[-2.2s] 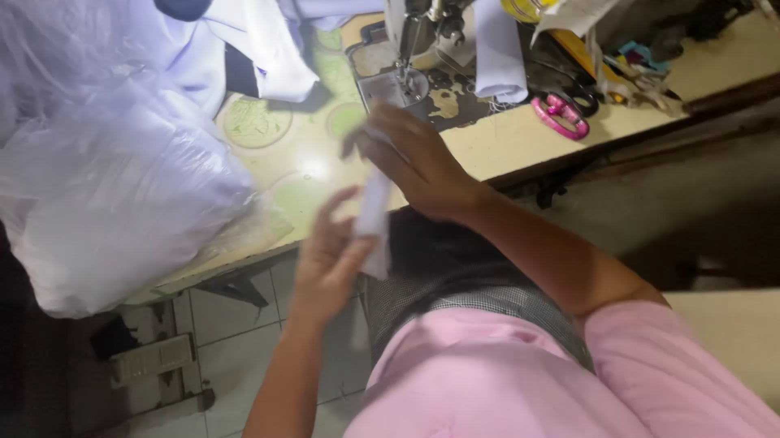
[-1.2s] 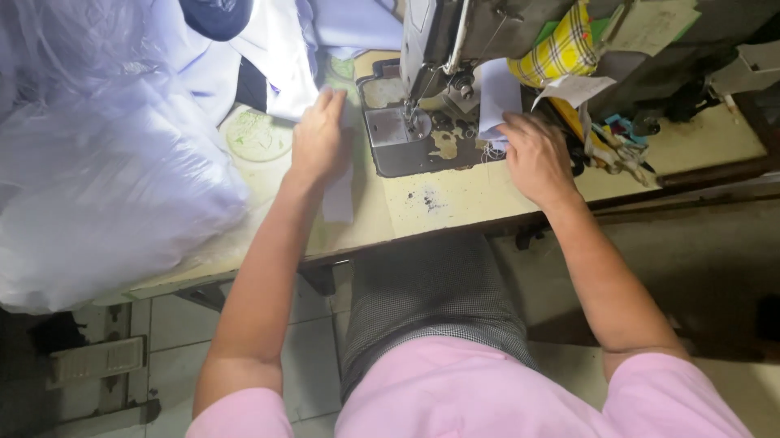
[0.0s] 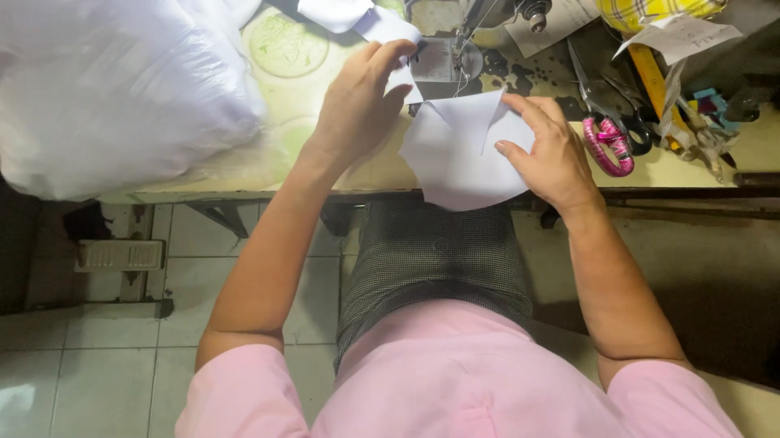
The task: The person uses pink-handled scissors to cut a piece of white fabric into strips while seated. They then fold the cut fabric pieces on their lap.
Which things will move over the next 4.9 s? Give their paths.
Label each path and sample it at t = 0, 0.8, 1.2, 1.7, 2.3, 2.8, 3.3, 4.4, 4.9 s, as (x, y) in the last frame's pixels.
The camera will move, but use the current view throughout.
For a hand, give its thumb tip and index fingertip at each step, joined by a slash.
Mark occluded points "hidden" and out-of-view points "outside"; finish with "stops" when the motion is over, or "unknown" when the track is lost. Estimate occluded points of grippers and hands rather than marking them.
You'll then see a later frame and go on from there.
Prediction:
large white fabric piece: (463, 151) (456, 173) (447, 146) (419, 128) (409, 103) (407, 125) stops
pink-handled scissors: (601, 119) (601, 119) (601, 119) (601, 119) (601, 100) (608, 121) (562, 235) (423, 309) (388, 293)
left hand: (407, 90)/(410, 53) (447, 166)/(402, 77) (370, 127)/(395, 91) (414, 65)/(411, 20) (404, 151)/(405, 124) (456, 222)/(462, 198) (514, 283)/(516, 248) (448, 357)/(443, 324) (415, 328)/(401, 312)
right hand: (502, 147)/(506, 99) (456, 117)/(445, 110) (516, 123)/(510, 125) (516, 177)/(518, 141) (573, 147)/(606, 97) (599, 147)/(615, 101) (563, 254)/(581, 213) (460, 266)/(448, 225) (495, 234)/(498, 227)

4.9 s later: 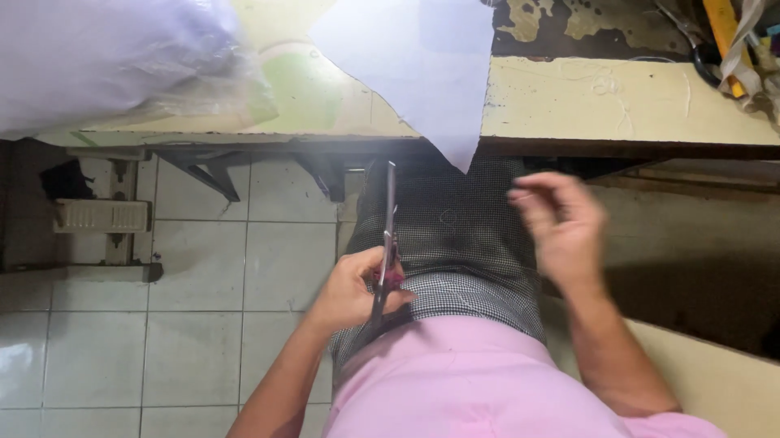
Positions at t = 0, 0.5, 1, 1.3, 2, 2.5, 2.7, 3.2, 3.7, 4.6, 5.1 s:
large white fabric piece: (417, 67) (422, 79) (419, 99) (415, 104) (415, 109) (409, 107) (407, 107) (405, 110) (404, 110) (405, 99) (406, 94)
pink-handled scissors: (388, 255) (383, 257) (391, 254) (398, 251) (400, 252) (392, 254) (390, 254) (400, 240) (401, 240) (418, 217) (444, 187)
left hand: (416, 297)/(401, 279) (388, 320)/(383, 292) (393, 315)/(389, 294) (401, 316)/(395, 292) (395, 317)/(390, 301) (382, 324)/(377, 311) (381, 324)/(378, 312) (393, 310)/(390, 291) (391, 309)/(386, 296) (408, 296)/(406, 284) (439, 274)/(431, 264)
right hand: (512, 193)/(516, 183) (455, 165)/(459, 167) (435, 172)/(445, 168) (434, 182)/(444, 173) (435, 188)/(444, 176) (446, 173)/(485, 136) (433, 175)/(461, 133) (430, 183)/(468, 129) (438, 184)/(475, 125) (447, 190)/(466, 161) (445, 197)/(452, 173)

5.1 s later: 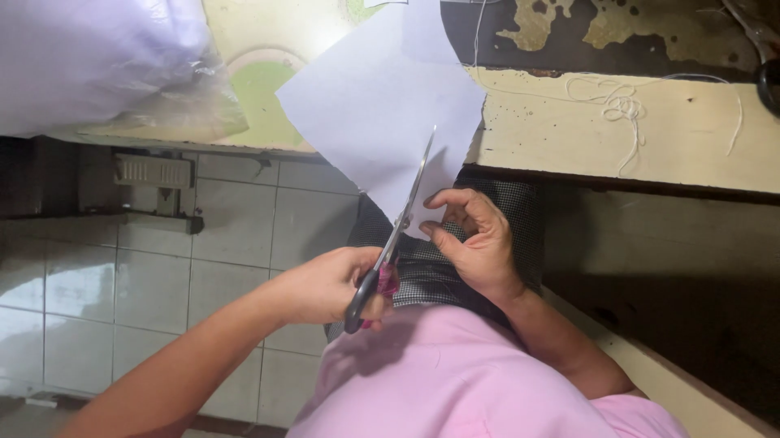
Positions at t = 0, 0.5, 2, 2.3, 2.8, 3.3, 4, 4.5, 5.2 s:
large white fabric piece: (390, 112) (393, 115) (389, 97) (385, 98) (388, 91) (391, 89) (368, 109) (368, 109) (370, 142)
pink-handled scissors: (397, 234) (402, 232) (427, 180) (424, 181) (428, 173) (433, 164) (359, 192) (338, 268) (360, 288)
short white fabric strip: hidden hidden hidden hidden hidden hidden (699, 44) (684, 60) (684, 60)
left hand: (389, 316)/(389, 298) (399, 311)/(395, 295) (443, 241)/(429, 245) (439, 253)/(430, 246) (445, 250)/(428, 245) (457, 237)/(440, 232) (363, 276)/(372, 255) (338, 337)/(349, 319) (352, 357)/(359, 327)
right hand: (422, 225)/(432, 202) (427, 227)/(436, 205) (437, 227)/(445, 202) (437, 228)/(445, 204) (433, 231)/(442, 203) (438, 232)/(446, 204) (679, 83)/(717, 28) (545, 200)/(545, 206) (399, 219)/(406, 217)

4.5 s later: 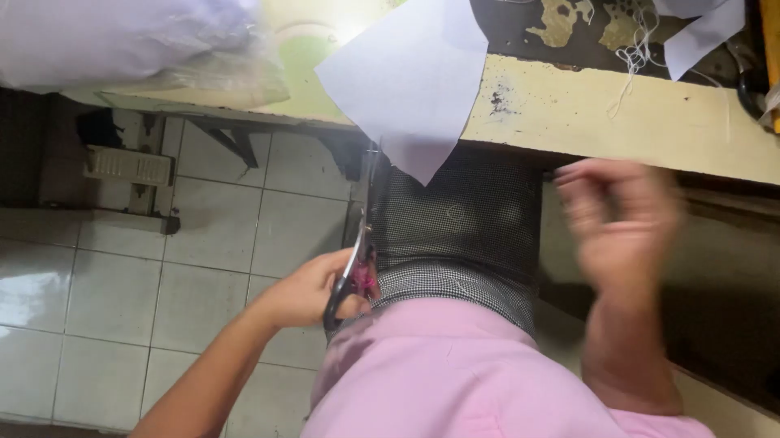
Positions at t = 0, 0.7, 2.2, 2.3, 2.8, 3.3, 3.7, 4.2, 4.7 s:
large white fabric piece: (412, 85) (409, 113) (414, 124) (413, 125) (414, 123) (414, 125) (415, 122) (427, 112) (433, 112)
pink-handled scissors: (362, 241) (379, 264) (390, 254) (390, 255) (392, 256) (388, 259) (396, 243) (403, 237) (414, 219)
left hand: (361, 309)/(371, 292) (372, 332)/(376, 305) (389, 324)/(391, 298) (389, 323)/(391, 297) (391, 325)/(390, 302) (381, 330)/(384, 316) (396, 312)/(396, 295) (396, 313)/(395, 298) (420, 293)/(413, 280)
right hand: (572, 169)/(575, 173) (423, 195)/(428, 195) (431, 209)/(434, 200) (432, 209)/(435, 201) (435, 209)/(437, 199) (424, 200)/(428, 192) (423, 211)/(428, 201) (425, 207)/(435, 204) (429, 214)/(441, 214)

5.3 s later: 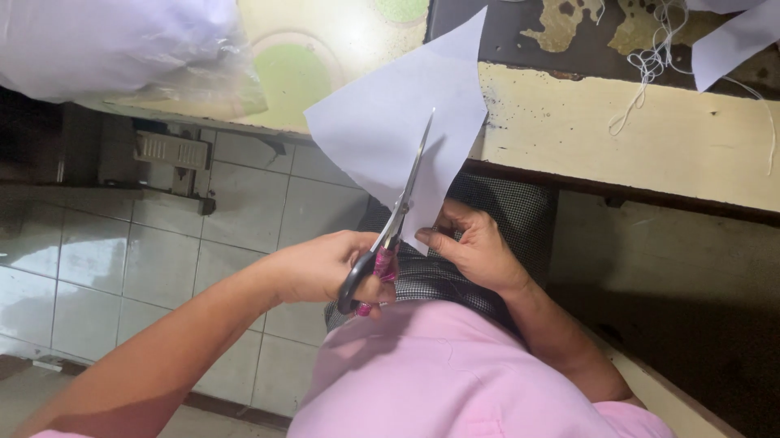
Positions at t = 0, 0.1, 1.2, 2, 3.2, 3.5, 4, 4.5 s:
large white fabric piece: (405, 128) (405, 124) (412, 116) (420, 113) (429, 109) (432, 100) (427, 92) (423, 84)
pink-handled scissors: (395, 221) (396, 217) (403, 203) (424, 173) (441, 160) (441, 158) (437, 162) (435, 159)
left hand: (391, 300)/(385, 284) (393, 294)/(388, 280) (407, 275)/(402, 263) (420, 248)/(413, 239) (435, 231)/(426, 223) (432, 230)/(426, 223) (418, 232)/(412, 218) (414, 227)/(409, 217)
right hand: (405, 231)/(411, 226) (407, 233)/(411, 225) (434, 238)/(435, 225) (430, 233)/(438, 232) (443, 241)/(444, 232) (518, 227)/(522, 182) (486, 158)/(510, 39) (482, 160)/(513, 30)

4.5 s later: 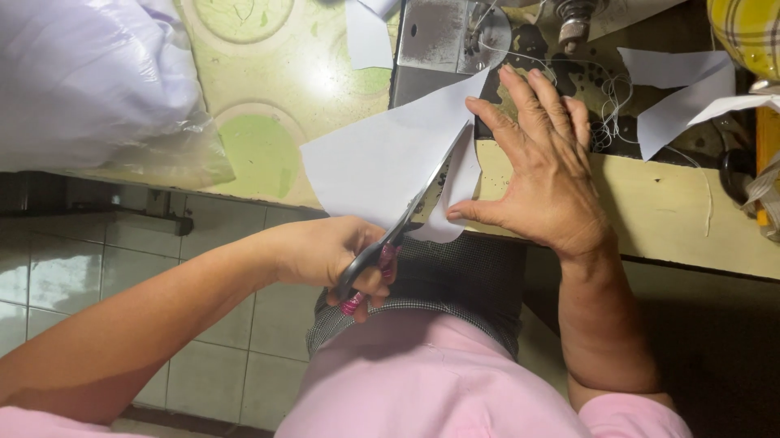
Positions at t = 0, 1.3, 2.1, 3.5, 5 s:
large white fabric piece: (388, 156) (388, 157) (385, 156) (371, 120) (357, 118)
pink-handled scissors: (402, 224) (402, 223) (392, 222) (364, 191) (320, 268)
curved white fabric strip: (457, 189) (457, 196) (459, 201) (457, 211) (464, 210)
left hand: (384, 293)/(380, 280) (383, 294)/(379, 283) (358, 299)/(357, 281) (296, 228)/(293, 233) (288, 323)/(286, 312)
right hand: (448, 220)/(471, 102) (450, 225)/(482, 93) (457, 230)/(482, 96) (456, 233)/(483, 95) (466, 196)/(491, 168)

